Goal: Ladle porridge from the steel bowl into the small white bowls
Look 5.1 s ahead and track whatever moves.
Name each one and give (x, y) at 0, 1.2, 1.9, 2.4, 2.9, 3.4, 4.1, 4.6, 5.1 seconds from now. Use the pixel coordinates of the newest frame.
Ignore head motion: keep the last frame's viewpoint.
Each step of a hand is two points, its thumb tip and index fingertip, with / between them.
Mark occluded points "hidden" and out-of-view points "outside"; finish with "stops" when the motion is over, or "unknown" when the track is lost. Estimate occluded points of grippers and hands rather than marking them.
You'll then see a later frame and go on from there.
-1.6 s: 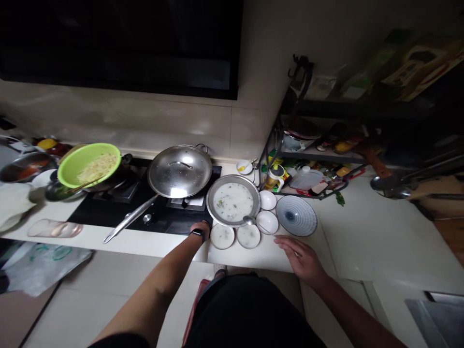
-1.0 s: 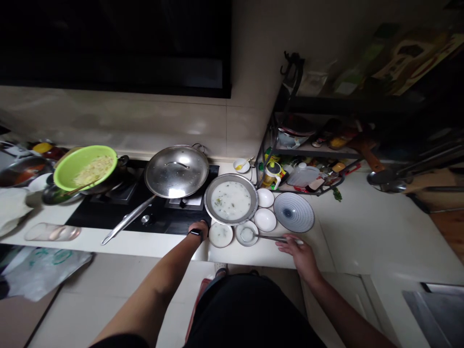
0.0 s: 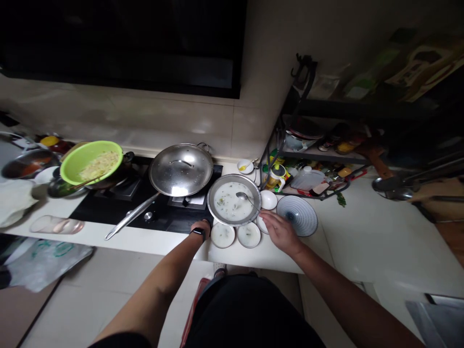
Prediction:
long-handled steel ladle: (254, 205) (272, 240) (265, 211) (254, 209) (269, 239) (271, 241) (265, 210) (255, 196) (260, 207)
right hand: (264, 221)/(256, 217) (290, 239)/(285, 241) (279, 208)/(276, 211) (263, 224)/(252, 220) (283, 247)/(276, 244) (291, 237)/(286, 240) (282, 205)/(279, 209) (265, 213)/(254, 209) (270, 223)/(261, 218)

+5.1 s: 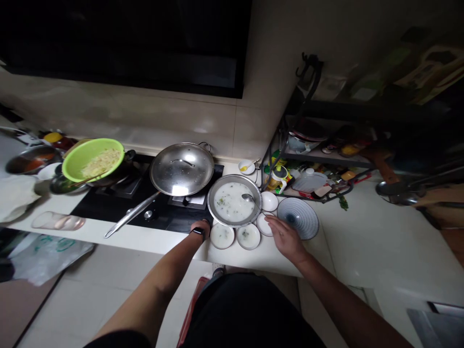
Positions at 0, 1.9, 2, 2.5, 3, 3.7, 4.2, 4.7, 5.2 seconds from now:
long-handled steel ladle: (261, 210) (259, 201) (255, 199) (264, 210) (266, 243) (273, 236) (264, 203) (257, 207) (266, 245)
right hand: (271, 226)/(262, 221) (263, 205)/(258, 203) (261, 210)/(252, 206) (275, 225)/(266, 219) (275, 254)/(270, 250) (293, 234)/(291, 236) (270, 204)/(267, 204) (266, 223)/(255, 218) (275, 259)/(266, 255)

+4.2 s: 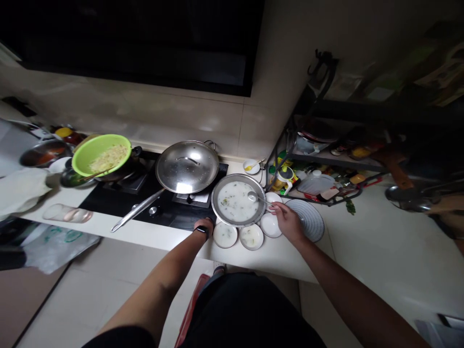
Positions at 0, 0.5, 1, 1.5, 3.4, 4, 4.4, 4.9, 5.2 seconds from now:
long-handled steel ladle: (268, 203) (261, 207) (269, 246) (273, 244) (270, 244) (270, 246) (277, 237) (263, 203) (253, 205)
right hand: (275, 205)/(271, 205) (270, 224)/(259, 218) (278, 260)/(269, 256) (292, 244)/(289, 245) (278, 259)/(272, 253) (288, 246)/(284, 248) (299, 238)/(297, 239) (273, 202)/(269, 203) (262, 219)/(252, 214)

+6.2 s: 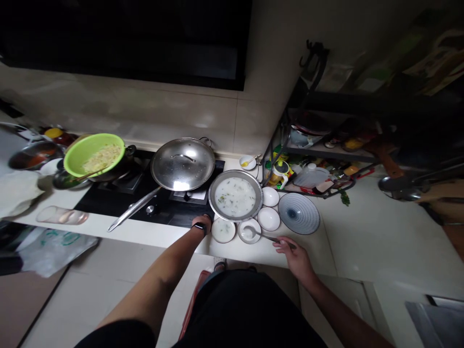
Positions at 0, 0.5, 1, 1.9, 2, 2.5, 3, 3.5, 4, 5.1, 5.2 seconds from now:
long-handled steel ladle: (268, 238) (271, 226) (255, 199) (265, 237) (267, 237) (274, 232) (255, 203) (266, 226) (265, 238) (252, 204) (252, 208)
right hand: (281, 238)/(276, 239) (292, 224)/(290, 225) (262, 214)/(254, 210) (273, 252)/(265, 247) (278, 244)/(272, 242) (294, 232)/(292, 234) (262, 217)/(254, 213) (282, 245)/(269, 238) (275, 251)/(268, 246) (260, 218)/(251, 214) (261, 222)/(250, 218)

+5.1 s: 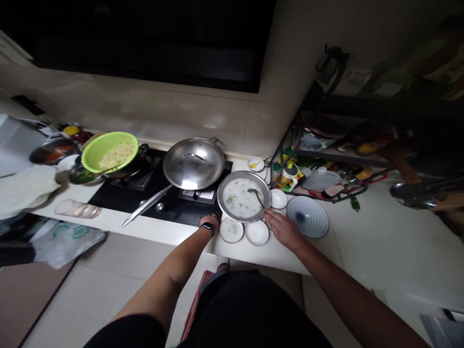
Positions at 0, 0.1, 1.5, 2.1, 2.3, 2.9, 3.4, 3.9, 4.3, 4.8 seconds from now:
long-handled steel ladle: (262, 205) (261, 209) (283, 219) (274, 217) (276, 240) (278, 242) (279, 212) (263, 202) (278, 239) (277, 243)
right hand: (270, 220)/(261, 216) (271, 224)/(259, 219) (300, 221)/(295, 221) (286, 234)/(275, 225) (290, 258)/(276, 251) (295, 242)/(290, 244) (296, 215)/(291, 215) (272, 219)/(261, 214) (294, 250)/(284, 245) (295, 244)/(288, 246)

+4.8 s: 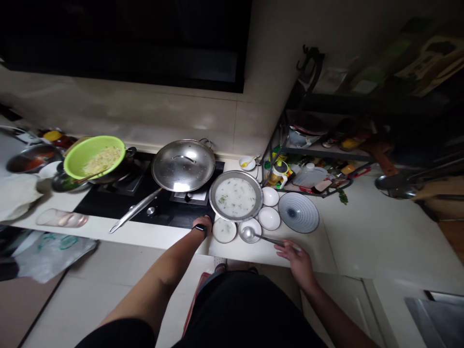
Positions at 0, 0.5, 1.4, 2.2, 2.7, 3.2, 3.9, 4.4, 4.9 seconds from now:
long-handled steel ladle: (269, 240) (269, 207) (239, 237) (246, 237) (254, 223) (249, 198) (240, 226) (240, 234) (244, 231)
right hand: (286, 240)/(280, 242) (283, 211)/(278, 211) (251, 253)/(243, 249) (263, 235)/(262, 237) (271, 220)/(272, 222) (254, 203)/(252, 200) (252, 235)/(249, 230) (254, 233)/(254, 234) (261, 229)/(263, 231)

